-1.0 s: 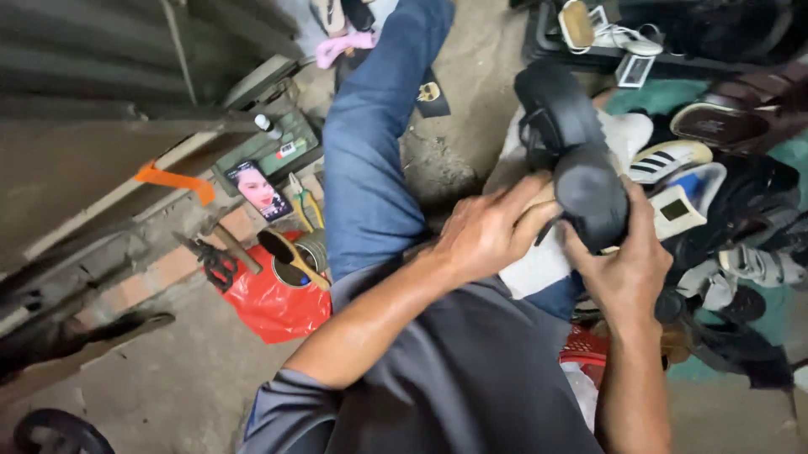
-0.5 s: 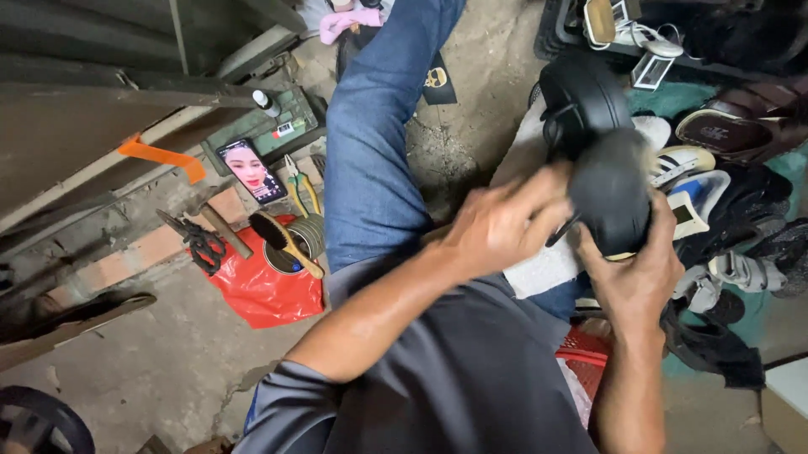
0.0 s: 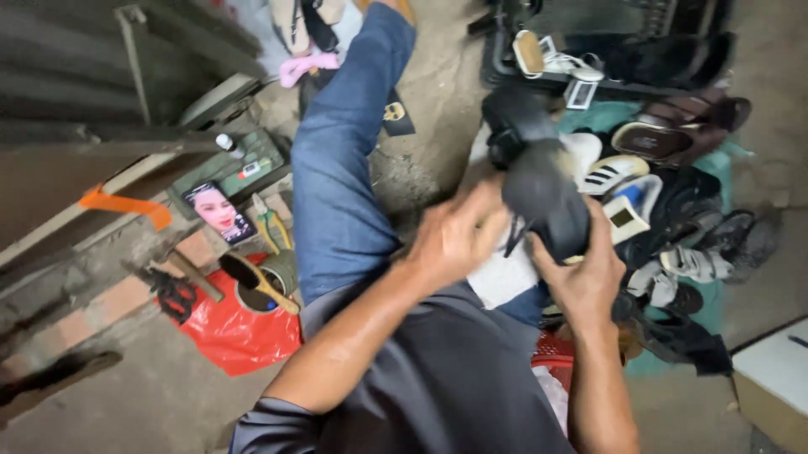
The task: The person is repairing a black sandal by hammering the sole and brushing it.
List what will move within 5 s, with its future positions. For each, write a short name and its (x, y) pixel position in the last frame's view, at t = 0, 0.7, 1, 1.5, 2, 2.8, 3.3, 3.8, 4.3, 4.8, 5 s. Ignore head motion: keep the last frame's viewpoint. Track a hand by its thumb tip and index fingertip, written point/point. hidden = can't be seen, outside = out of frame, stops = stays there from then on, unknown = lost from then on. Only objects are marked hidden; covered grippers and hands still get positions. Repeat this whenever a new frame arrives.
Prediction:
black platform sandal: (535, 158) (565, 236) (561, 234) (564, 234) (542, 200) (513, 155) (519, 165) (517, 153) (537, 160) (586, 249) (586, 247)
rubber mallet with wooden handle: (533, 187) (505, 166) (492, 148) (491, 141) (493, 156) (541, 216) (579, 259) (555, 220) (555, 200) (554, 214) (552, 214)
left hand: (509, 205)/(510, 189) (486, 200)/(482, 213) (483, 190)/(483, 201) (483, 175)/(484, 195) (478, 190)/(474, 197) (519, 228)/(523, 208) (550, 260)/(553, 242) (529, 235)/(535, 208) (524, 226)/(526, 186) (519, 239)/(523, 204) (521, 239)/(522, 199)
right hand: (529, 237)/(587, 192) (554, 291)/(611, 254) (561, 293)/(616, 255) (564, 291)/(616, 253) (539, 248)/(588, 213) (530, 217)/(581, 195) (542, 224)/(571, 197) (536, 220)/(585, 196) (545, 238)/(606, 222) (569, 273)/(621, 259) (577, 282)/(626, 265)

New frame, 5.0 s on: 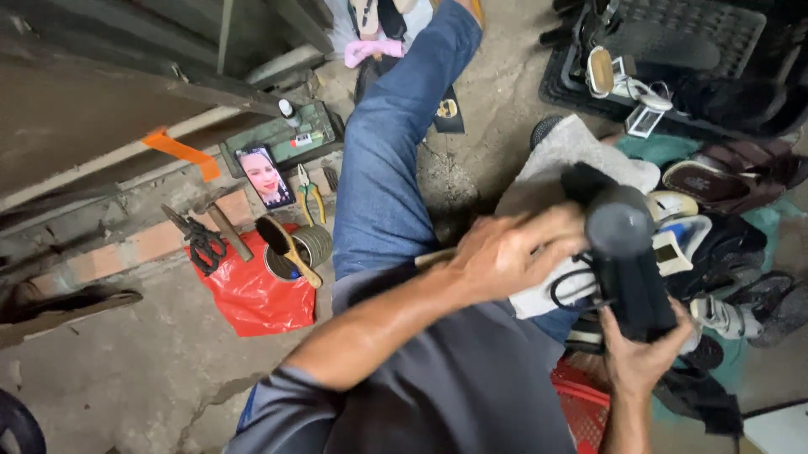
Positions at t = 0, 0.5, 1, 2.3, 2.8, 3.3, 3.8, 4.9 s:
black platform sandal: (626, 270) (601, 192) (612, 214) (663, 235) (706, 271) (710, 323) (696, 299) (641, 255)
rubber mallet with wooden handle: (612, 226) (609, 218) (579, 175) (580, 162) (624, 207) (693, 300) (666, 256) (618, 222)
left hand: (575, 245)/(581, 207) (576, 238)/(576, 223) (558, 202)/(559, 204) (544, 200)/(550, 208) (582, 246)/(582, 252) (645, 316)/(660, 296) (622, 285)/(641, 273) (589, 254)/(596, 234)
right hand: (609, 304)/(665, 294) (580, 247)/(658, 195) (577, 217)/(638, 186) (636, 243)/(701, 214) (671, 273)/(762, 265) (679, 333)/(742, 299) (678, 323)/(742, 296) (637, 296)/(686, 267)

